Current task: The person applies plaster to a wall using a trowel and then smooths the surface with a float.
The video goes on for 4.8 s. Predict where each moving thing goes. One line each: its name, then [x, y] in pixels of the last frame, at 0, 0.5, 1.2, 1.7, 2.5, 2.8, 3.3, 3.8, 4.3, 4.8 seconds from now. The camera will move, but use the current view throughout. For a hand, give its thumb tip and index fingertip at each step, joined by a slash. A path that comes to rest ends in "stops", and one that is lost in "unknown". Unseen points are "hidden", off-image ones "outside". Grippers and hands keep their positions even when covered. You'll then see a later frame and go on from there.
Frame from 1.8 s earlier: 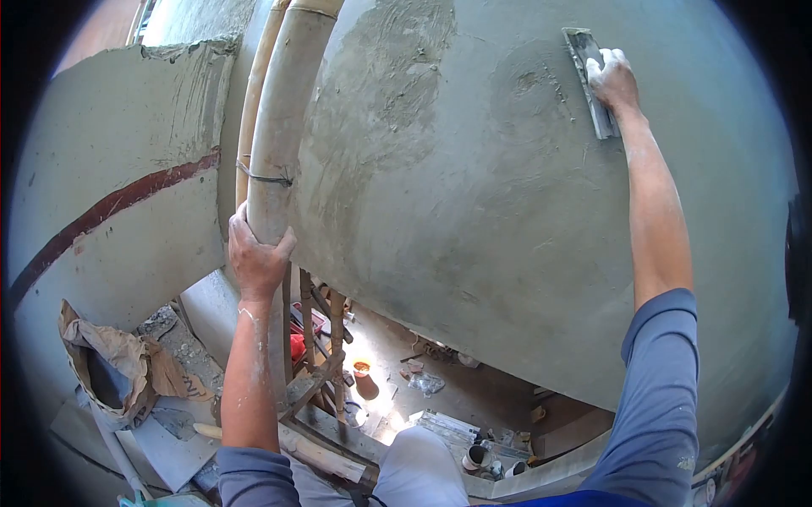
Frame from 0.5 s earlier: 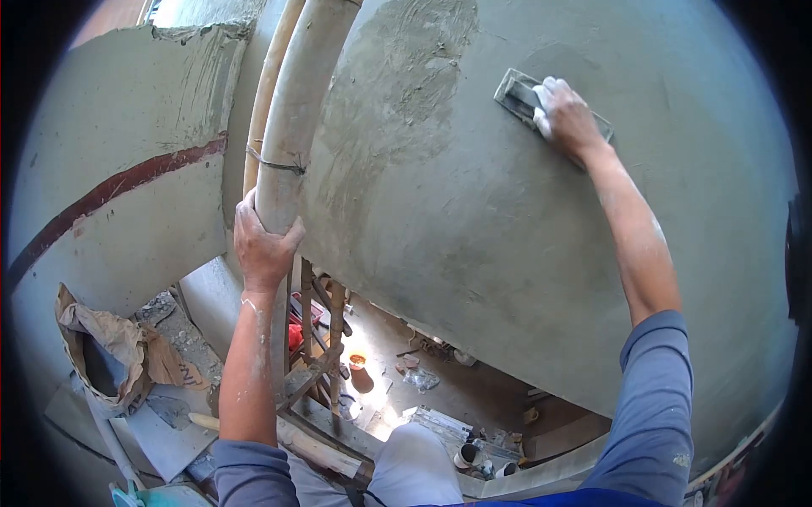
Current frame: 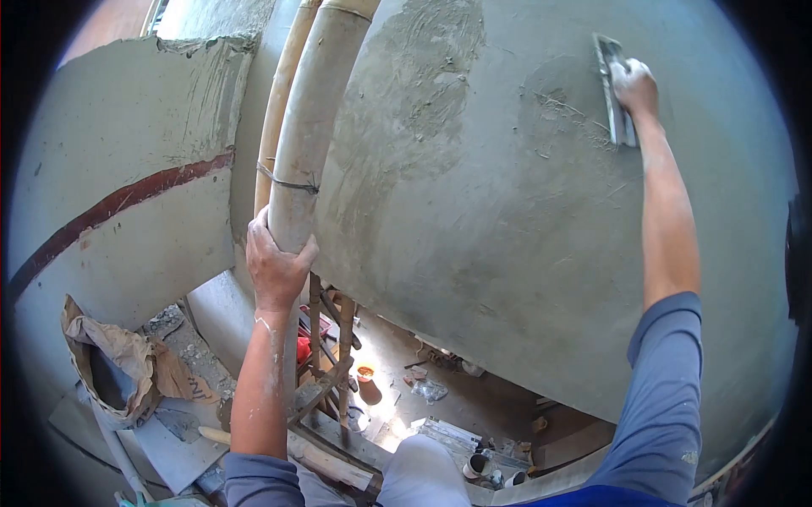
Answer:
rectangular plastering trowel: [615, 90] [506, 160] [630, 170] [538, 133] [603, 120] [621, 110] [505, 179] [593, 144] [674, 181] [536, 303]
right hand: [615, 60]/[623, 65] [498, 135]/[506, 129] [640, 150]/[644, 155] [540, 111]/[554, 105] [601, 96]/[614, 92] [616, 86]/[633, 85] [486, 173]/[492, 163] [596, 122]/[604, 120] [680, 158]/[690, 164] [523, 301]/[524, 295]

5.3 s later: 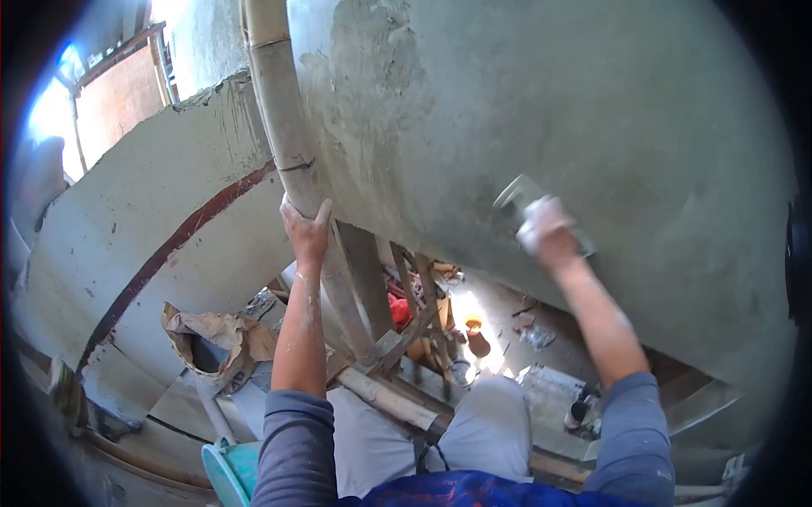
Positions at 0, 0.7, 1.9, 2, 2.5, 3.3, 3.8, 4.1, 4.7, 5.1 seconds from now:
rectangular plastering trowel: [542, 221] [458, 360] [427, 358] [427, 358] [425, 347] [394, 343] [399, 352] [399, 349] [418, 343] [412, 343]
left hand: [327, 201]/[291, 189] [431, 365]/[443, 343] [420, 342]/[439, 337] [420, 343]/[438, 337] [416, 329]/[428, 324] [387, 331]/[397, 330] [386, 335]/[397, 333] [387, 335]/[396, 329] [400, 333]/[404, 331] [399, 335]/[397, 329]
right hand: [534, 222]/[536, 214] [466, 341]/[444, 339] [455, 314]/[451, 315] [455, 315]/[452, 317] [448, 340]/[446, 346] [524, 347]/[534, 329] [521, 307]/[515, 273] [530, 306]/[527, 276] [515, 363]/[526, 337] [522, 353]/[534, 330]

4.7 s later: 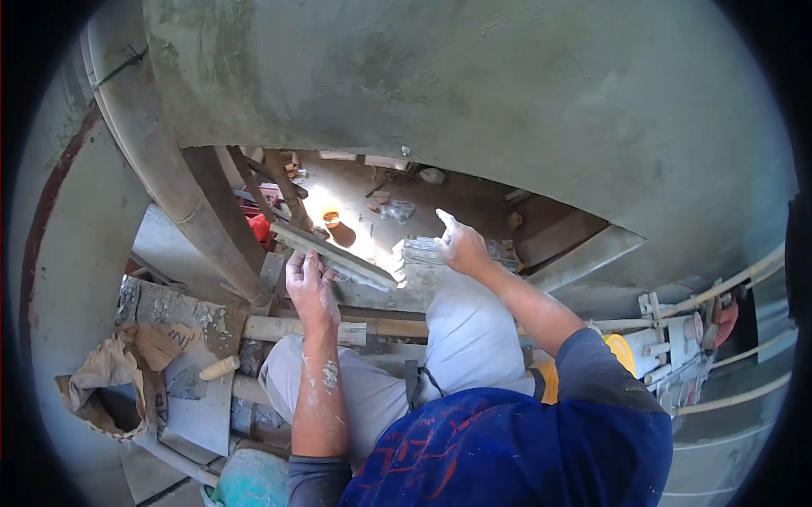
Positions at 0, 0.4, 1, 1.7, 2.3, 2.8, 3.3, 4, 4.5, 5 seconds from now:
rectangular plastering trowel: [332, 255] [322, 257] [311, 261] [376, 184] [398, 168] [411, 158] [410, 158] [478, 147] [378, 173] [458, 191]
left hand: [308, 251]/[309, 246] [303, 254]/[295, 249] [296, 262]/[278, 250] [375, 183]/[355, 176] unknown
right hand: [440, 240]/[443, 209] [459, 228]/[463, 199] [604, 284]/[614, 275] [619, 347]/[625, 347] unknown

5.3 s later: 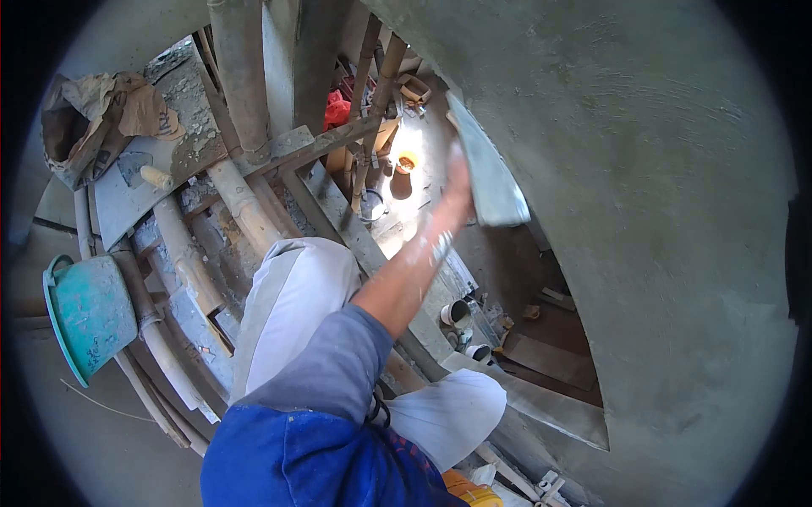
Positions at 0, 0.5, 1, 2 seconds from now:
rectangular plastering trowel: [488, 165] [455, 145] [599, 209] [498, 176]
left hand: [464, 139]/[490, 148] [447, 124]/[437, 124] [584, 203]/[564, 171] [486, 154]/[499, 160]

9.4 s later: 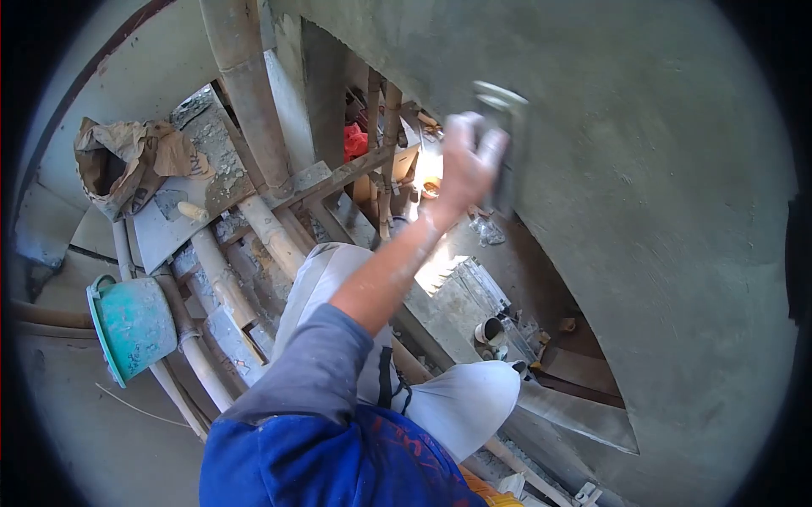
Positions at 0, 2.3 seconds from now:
rectangular plastering trowel: [501, 147] [506, 242]
left hand: [499, 136]/[483, 124] [504, 205]/[514, 210]

